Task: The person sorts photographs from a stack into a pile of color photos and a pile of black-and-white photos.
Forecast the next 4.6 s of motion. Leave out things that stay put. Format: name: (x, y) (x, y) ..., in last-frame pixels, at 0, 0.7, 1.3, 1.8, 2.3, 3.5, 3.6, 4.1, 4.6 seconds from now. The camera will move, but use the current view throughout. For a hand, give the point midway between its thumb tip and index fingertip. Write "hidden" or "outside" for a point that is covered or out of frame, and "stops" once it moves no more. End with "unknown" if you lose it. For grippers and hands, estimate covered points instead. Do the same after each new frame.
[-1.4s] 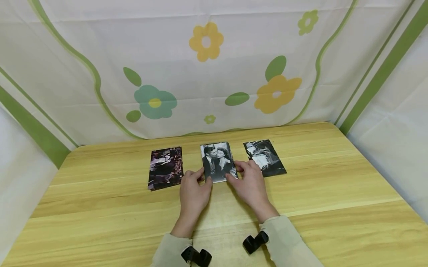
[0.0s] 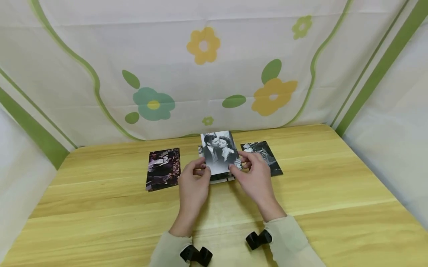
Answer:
black-and-white photo of a couple: (220, 152) (262, 150) (258, 159) stops
left hand: (207, 165) (254, 162) (252, 168) (249, 166) (211, 166) (203, 173) stops
right hand: (234, 160) (278, 154) (278, 162) (274, 158) (243, 161) (232, 167) (232, 168) (229, 172) (229, 171)

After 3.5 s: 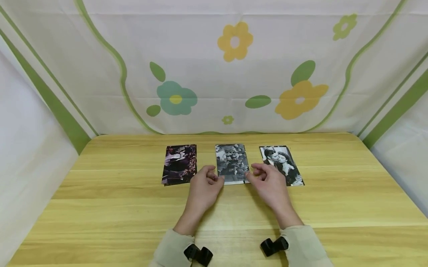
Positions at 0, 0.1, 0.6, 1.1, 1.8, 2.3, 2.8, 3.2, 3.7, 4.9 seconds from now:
black-and-white photo of a crowd: (232, 163) (232, 163) (232, 163) (232, 163) (233, 160) (233, 151) (238, 152) (258, 151) (279, 151) (279, 163)
left hand: (219, 174) (220, 174) (220, 174) (221, 174) (220, 171) (219, 163) (225, 164) (246, 163) (270, 161) (273, 173)
right hand: (250, 170) (249, 171) (246, 174) (246, 174) (246, 171) (246, 165) (255, 162) (276, 160) (300, 158) (300, 170)

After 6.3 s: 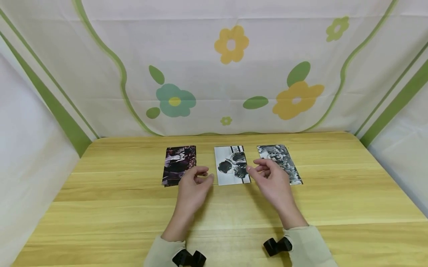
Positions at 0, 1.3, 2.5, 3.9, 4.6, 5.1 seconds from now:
black-and-white photo with dark figures on white: (231, 165) (232, 164) (231, 163) (230, 155) (267, 152) (282, 152)
left hand: (211, 174) (219, 179) (217, 175) (216, 168) (256, 164) (271, 165)
right hand: (251, 165) (245, 176) (244, 174) (245, 168) (285, 158) (302, 159)

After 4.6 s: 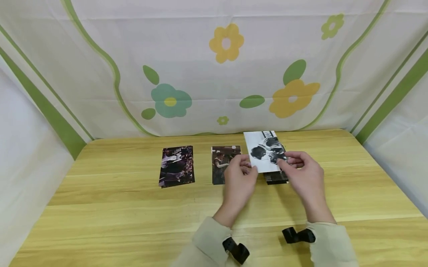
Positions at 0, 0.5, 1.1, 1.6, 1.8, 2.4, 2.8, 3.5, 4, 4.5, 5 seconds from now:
black-and-white photo with dark figures on white: (264, 151) (279, 151) (275, 160) stops
left hand: (254, 163) (268, 164) (267, 171) (266, 176) (267, 177) (268, 176) (257, 172) (211, 176) (209, 177) (214, 180) (213, 179)
right hand: (282, 157) (299, 157) (294, 166) (292, 168) (291, 168) (292, 164) (279, 158) (253, 166) (252, 167) (243, 175) (242, 175)

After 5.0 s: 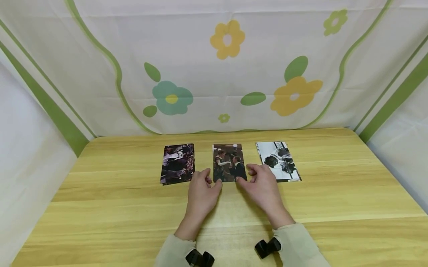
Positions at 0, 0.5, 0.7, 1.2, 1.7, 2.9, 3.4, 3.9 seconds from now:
dark brown color photo of two people: (229, 162) (228, 162) (228, 162) (227, 162) (228, 162) (229, 161) (228, 154) (222, 154)
left hand: (214, 177) (215, 177) (216, 178) (216, 177) (216, 174) (211, 173) (212, 167) (204, 167)
right hand: (243, 173) (241, 174) (240, 174) (240, 175) (240, 175) (243, 167) (244, 159) (237, 162)

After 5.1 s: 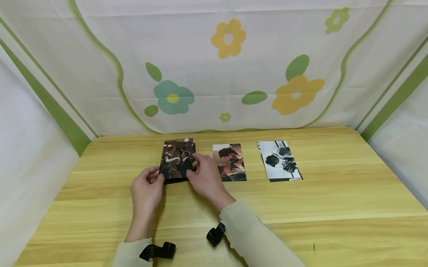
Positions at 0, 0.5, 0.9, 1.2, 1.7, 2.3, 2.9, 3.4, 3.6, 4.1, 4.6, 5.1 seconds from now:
left hand: (159, 173) (159, 174) (159, 172) (171, 169) (201, 172) (214, 179) (216, 177) (219, 176) stops
right hand: (189, 163) (188, 168) (187, 170) (203, 168) (244, 163) (244, 167) (242, 171) (240, 171) stops

